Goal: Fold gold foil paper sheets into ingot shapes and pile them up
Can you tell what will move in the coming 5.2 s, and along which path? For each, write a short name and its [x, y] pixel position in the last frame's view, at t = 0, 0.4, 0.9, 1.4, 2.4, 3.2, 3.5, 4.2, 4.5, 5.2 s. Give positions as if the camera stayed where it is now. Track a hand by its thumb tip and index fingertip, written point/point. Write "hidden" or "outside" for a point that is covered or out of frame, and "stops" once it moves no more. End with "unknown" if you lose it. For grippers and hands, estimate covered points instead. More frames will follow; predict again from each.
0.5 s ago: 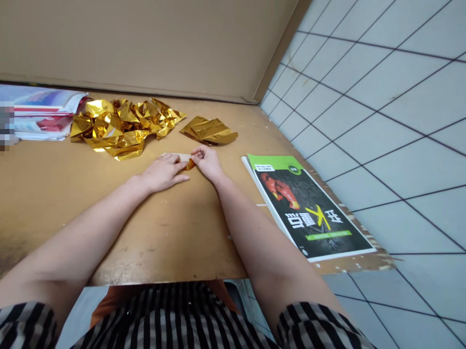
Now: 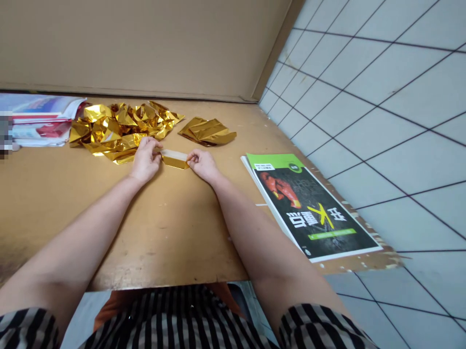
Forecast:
gold foil paper ingot: [175, 159] [177, 159] [177, 162] [177, 162] [178, 162] [178, 165] [179, 165] [181, 166] [184, 166] [179, 169]
left hand: [157, 156]/[162, 149] [167, 161]/[170, 161] [166, 161]/[168, 165] [165, 159]/[169, 160] [166, 160]/[169, 154] [161, 161]/[166, 165] [168, 167]/[170, 167] [175, 168]/[179, 168] [180, 173]/[185, 166] [181, 175]/[182, 165]
right hand: [188, 163]/[185, 162] [188, 163]/[184, 164] [187, 164]/[184, 165] [188, 161]/[183, 161] [189, 160]/[184, 157] [193, 165]/[185, 168] [191, 168]/[184, 170] [186, 167]/[185, 168] [185, 171]/[185, 168] [181, 175]/[176, 161]

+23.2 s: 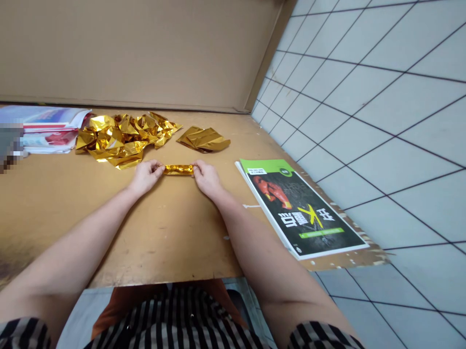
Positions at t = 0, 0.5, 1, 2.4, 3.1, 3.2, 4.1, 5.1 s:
gold foil paper ingot: [179, 170] [177, 172] [176, 171] [97, 116] hidden hidden hidden hidden
gold foil paper sheet: [204, 139] [204, 139] [204, 139] [204, 139] [204, 137] [204, 137] [181, 169] [181, 167]
left hand: [163, 168]/[162, 171] [164, 169]/[161, 173] [163, 168]/[160, 171] [124, 132]/[124, 135] [168, 174]/[170, 173] [168, 174]/[171, 173] [164, 179]/[172, 170] [165, 169]/[169, 168]
right hand: [191, 167]/[186, 168] [190, 170]/[183, 169] [187, 170]/[180, 167] [190, 157]/[185, 166] [205, 153]/[200, 143] [210, 153]/[205, 141] [171, 185]/[169, 190] [197, 169]/[198, 159]

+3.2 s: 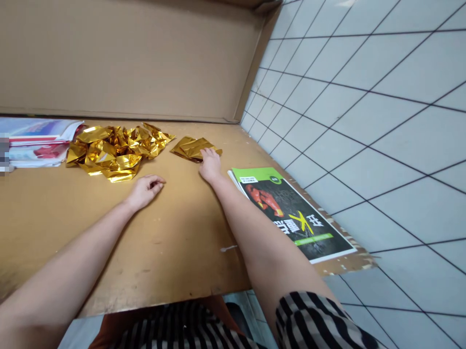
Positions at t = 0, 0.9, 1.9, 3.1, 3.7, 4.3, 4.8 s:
gold foil paper sheet: [197, 148] [175, 181] [175, 179] [168, 190] [175, 164] [176, 185] [171, 187]
left hand: [162, 186]/[165, 185] [158, 191]/[166, 181] [158, 181]/[163, 180] [161, 175]/[153, 174] [162, 169]/[167, 175] [167, 193]/[169, 182] [156, 179]/[158, 169]
right hand: [203, 163]/[197, 151] [165, 197]/[163, 202] [190, 180]/[191, 170] [183, 185]/[187, 190] [182, 177]/[188, 181] [185, 175]/[188, 176] [184, 189]/[190, 192]

